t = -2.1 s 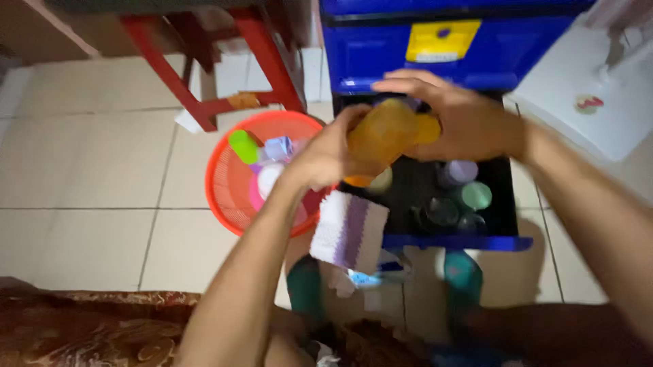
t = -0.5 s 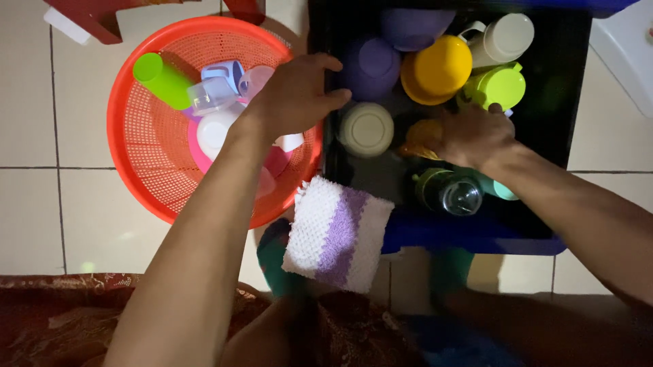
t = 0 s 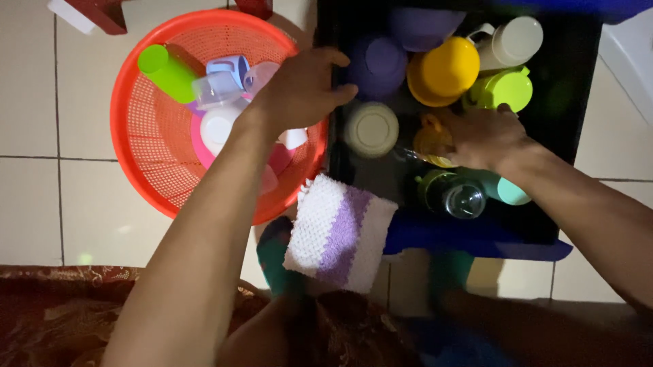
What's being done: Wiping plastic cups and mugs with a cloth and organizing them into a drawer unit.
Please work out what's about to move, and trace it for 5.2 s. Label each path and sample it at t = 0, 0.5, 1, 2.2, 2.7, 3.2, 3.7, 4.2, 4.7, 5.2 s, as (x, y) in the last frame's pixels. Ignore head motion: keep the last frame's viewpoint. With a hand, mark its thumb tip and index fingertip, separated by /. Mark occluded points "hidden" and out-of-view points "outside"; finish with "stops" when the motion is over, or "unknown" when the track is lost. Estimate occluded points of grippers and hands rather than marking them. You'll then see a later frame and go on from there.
translucent orange sippy cup: (434, 143) (433, 150) (434, 156) (455, 147) (455, 147) (455, 147) (440, 155) (438, 147) (459, 140) (459, 140)
lime green plastic tumbler: (169, 73) (169, 73) (169, 73) (169, 73) (169, 73) (169, 73) (169, 73) (169, 73) (165, 63) (165, 57)
left hand: (349, 90)/(343, 63) (342, 90)/(336, 66) (292, 85)/(284, 69) (244, 102)/(238, 88) (284, 103)/(264, 65) (283, 101)/(267, 74) (270, 97)/(263, 74) (295, 94)/(261, 65) (196, 73)/(141, 59) (189, 66)/(148, 48)
right hand: (441, 150)/(433, 110) (442, 159)/(440, 143) (433, 161)/(446, 138) (325, 147)/(329, 135) (333, 220)/(347, 185) (375, 183)/(374, 167) (450, 183)/(433, 152) (452, 168)/(426, 152) (348, 210)/(370, 194) (340, 178)/(365, 162)

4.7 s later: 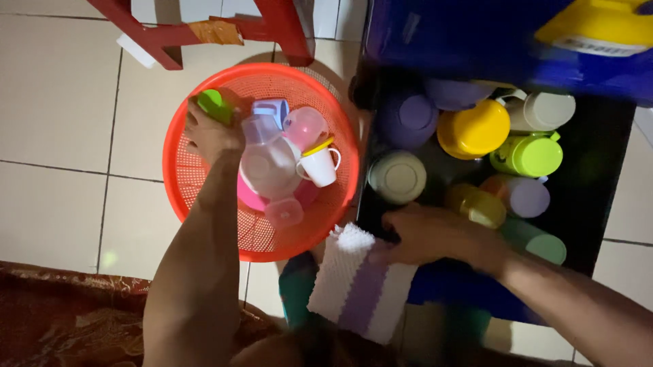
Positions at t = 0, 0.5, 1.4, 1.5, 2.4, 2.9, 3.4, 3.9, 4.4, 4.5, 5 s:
lime green plastic tumbler: (215, 106) (220, 104) outside hidden outside outside outside (558, 132) outside outside (528, 100)
white cloth with purple stripe: (361, 284) (361, 284) hidden hidden hidden outside hidden hidden outside outside hidden
left hand: (237, 111)/(191, 97) (233, 107)/(200, 90) outside outside (483, 60)/(470, 14) (556, 38)/(547, 55) (564, 57)/(555, 66) (538, 80)/(565, 73) (568, 79)/(573, 41) (552, 71)/(560, 54) (484, 108)/(528, 47)
right hand: (373, 255)/(394, 239) (369, 225)/(392, 209) (618, 94)/outside unknown

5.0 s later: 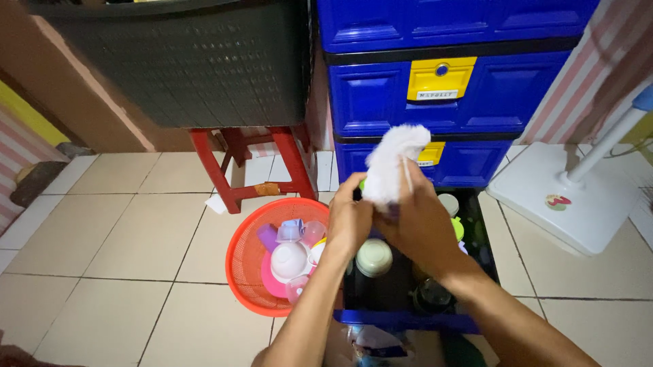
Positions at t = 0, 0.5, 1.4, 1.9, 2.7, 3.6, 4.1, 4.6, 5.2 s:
lime green plastic tumbler: (364, 186) (377, 190) hidden hidden (361, 194) (355, 191) (367, 165) (363, 166) (383, 200)
white cloth with purple stripe: (392, 163) (400, 167) (355, 202) (359, 195) (387, 173) (385, 196) (379, 213) (373, 217) (407, 167)
left hand: (370, 198)/(376, 178) (379, 182)/(372, 164) (344, 173)/(345, 157) (358, 167)/(354, 157) (329, 162)/(359, 166) (338, 170)/(352, 170) (358, 180)/(353, 162) (371, 174)/(362, 154) (370, 173)/(368, 151)
right hand: (375, 213)/(397, 161) (363, 209)/(397, 176) (379, 256)/(352, 216) (375, 238)/(349, 221) (387, 216)/(381, 198) (398, 226)/(376, 194) (390, 251)/(372, 219) (385, 260)/(368, 219) (408, 188)/(409, 160)

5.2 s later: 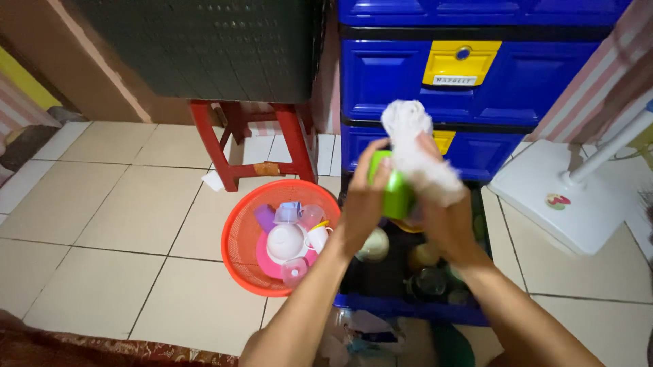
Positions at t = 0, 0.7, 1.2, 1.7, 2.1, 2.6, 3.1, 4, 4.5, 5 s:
lime green plastic tumbler: (392, 186) (407, 173) (408, 174) (393, 183) (387, 182) (380, 180) (373, 179) (338, 171) (350, 172) (332, 188)
white cloth with purple stripe: (420, 153) (455, 147) (447, 138) (458, 143) (381, 185) (389, 181) (407, 171) (376, 229) (348, 295) (350, 304)
left hand: (381, 157)/(380, 134) (415, 186)/(387, 136) (435, 196)/(400, 146) (403, 169)/(374, 155) (375, 159)/(382, 157) (361, 160)/(383, 164) (372, 166)/(367, 150) (315, 154)/(320, 148) (341, 166)/(318, 162) (307, 161)/(336, 165)
right hand: (420, 175)/(422, 146) (468, 124)/(444, 132) (453, 156)/(434, 159) (476, 155)/(476, 139) (367, 219)/(369, 203) (401, 208)/(388, 185) (403, 211)/(403, 176) (391, 259)/(369, 240) (357, 281)/(362, 267) (364, 286)/(374, 272)

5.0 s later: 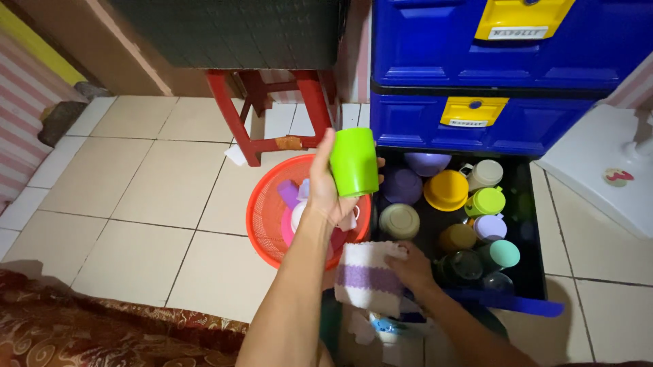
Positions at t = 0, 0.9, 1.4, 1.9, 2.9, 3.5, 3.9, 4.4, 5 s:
lime green plastic tumbler: (354, 161) (376, 164) (422, 122) (446, 209) (445, 233) (455, 230) (459, 228) stops
left hand: (326, 132)/(359, 135) (366, 136)/(367, 132) (401, 133)/(403, 127) (391, 175)/(388, 180) (395, 197)/(387, 195) (390, 195)/(385, 194) (345, 188)/(346, 185) (293, 233)/(289, 234) (322, 215)/(320, 202)
right hand: (384, 259)/(396, 245) (402, 198)/(423, 199) (439, 181)/(452, 113) (456, 217)/(450, 191) (447, 237)/(452, 220) (453, 237)/(479, 236) (422, 214)/(433, 209) (366, 228)/(367, 221) (360, 242)/(374, 237)

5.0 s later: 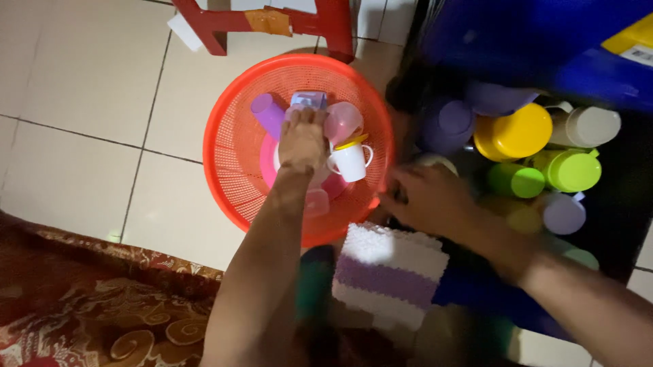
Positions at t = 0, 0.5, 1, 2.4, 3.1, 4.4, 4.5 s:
white cloth with purple stripe: (389, 276) (384, 270) (391, 263) hidden hidden hidden hidden
clear plastic cup: (300, 113) (300, 113) (292, 110) (537, 103) hidden hidden hidden
left hand: (324, 141)/(321, 120) (357, 121)/(341, 92) (337, 126)/(335, 98) (462, 52)/(410, 16) (633, 198)/(646, 33) (530, 5)/(589, 35) outside/(645, 54)
right hand: (378, 201)/(399, 193) (400, 264)/(398, 242) (402, 263)/(399, 225) outside (639, 271)/outside (628, 344)/outside outside

